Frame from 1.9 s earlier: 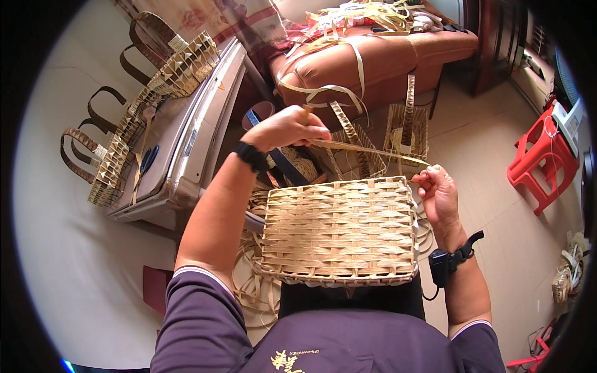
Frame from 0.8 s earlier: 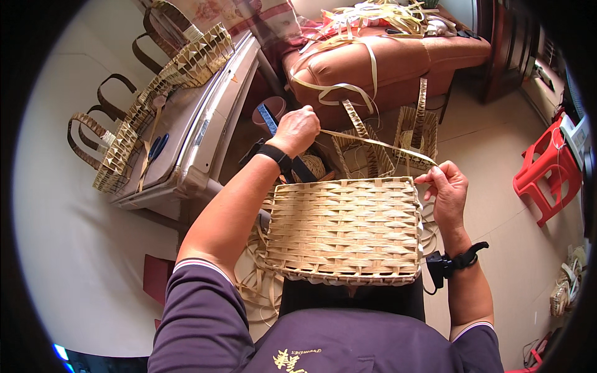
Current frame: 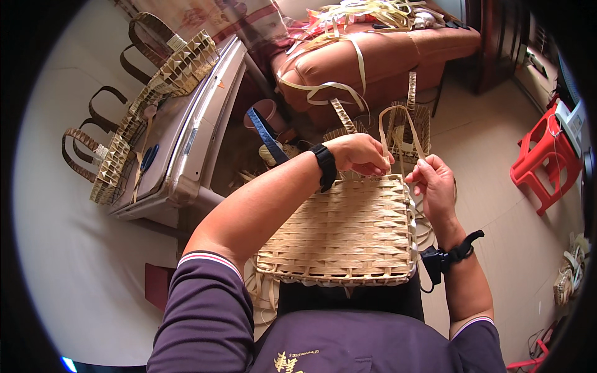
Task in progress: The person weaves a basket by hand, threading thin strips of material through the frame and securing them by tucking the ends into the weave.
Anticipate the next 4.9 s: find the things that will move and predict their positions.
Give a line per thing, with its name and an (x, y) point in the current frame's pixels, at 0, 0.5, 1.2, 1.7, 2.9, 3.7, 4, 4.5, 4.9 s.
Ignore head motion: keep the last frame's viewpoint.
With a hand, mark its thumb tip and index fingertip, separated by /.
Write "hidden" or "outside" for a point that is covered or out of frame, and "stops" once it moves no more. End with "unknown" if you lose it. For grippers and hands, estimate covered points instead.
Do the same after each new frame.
thin tan weaving strip: (399, 107) (411, 121) (394, 123) (397, 130) (380, 145) (394, 141) (400, 140) stops
left hand: (397, 175)/(400, 173) (399, 182)/(399, 184) (396, 184)/(396, 181) (395, 185)/(401, 171) (391, 189)/(403, 182) (400, 196)/(406, 176) (395, 202)/(408, 184) (389, 183)/(403, 175) (393, 187)/(407, 170)
right hand: (429, 161)/(428, 172) (425, 169)/(432, 145) (410, 181)/(398, 169) (405, 178)/(399, 175) (404, 187)/(398, 188) (408, 182)/(404, 181) stops

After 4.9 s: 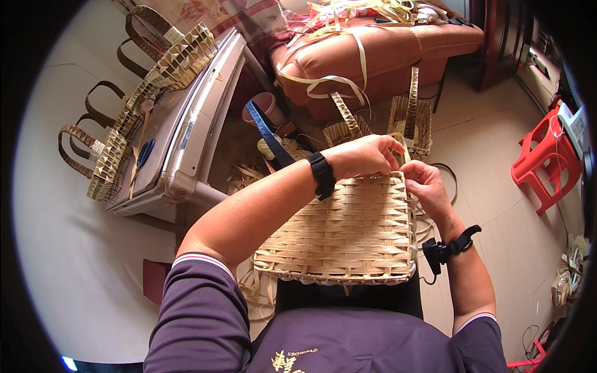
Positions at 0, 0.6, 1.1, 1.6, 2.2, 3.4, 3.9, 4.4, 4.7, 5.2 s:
thin tan weaving strip: (402, 139) (398, 136) (401, 121) (375, 126) (416, 148) (416, 153) (419, 155) (421, 164) (427, 155) (421, 162)
left hand: (396, 184)/(410, 166) (398, 186)/(412, 172) (397, 181)/(407, 171) (401, 182)/(411, 176) (409, 186)/(409, 179) (416, 171)/(412, 173) (423, 164)/(428, 157) (422, 151)/(414, 150) (421, 179)/(424, 173) (414, 158)/(410, 156)
right hand: (409, 183)/(405, 175) (410, 184)/(412, 175) (416, 180)/(414, 175) (403, 180)/(408, 178) (435, 150)/(433, 151) (430, 175)/(428, 126) (440, 157)/(426, 136) (440, 161)/(439, 165) (445, 145)/(443, 149) (448, 154)/(446, 155)

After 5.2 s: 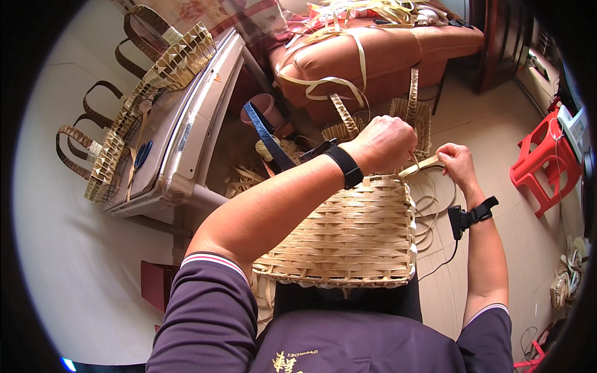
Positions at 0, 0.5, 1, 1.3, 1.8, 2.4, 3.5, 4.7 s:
large rectangular woven basket: (337, 231) (337, 231) (335, 231) (336, 231) (336, 232) (338, 232) (343, 235) (351, 221)
thin tan weaving strip: (420, 166) (419, 156) (425, 147) (421, 159) (428, 184) (426, 179) (428, 202) hidden
left hand: (413, 162)/(409, 160) (415, 164)/(417, 160) (405, 162)/(408, 158) (407, 159)/(407, 158) (400, 172)/(403, 173) (407, 177)/(411, 179) (413, 198)/(422, 196) (144, 187)/(145, 186)
right hand: (447, 158)/(444, 159) (428, 163)/(423, 165) (422, 168)/(427, 170) (434, 168)/(429, 154) (444, 195)/(442, 205) (444, 186)/(444, 197) (445, 216)/(445, 226) (471, 225)/(468, 224)

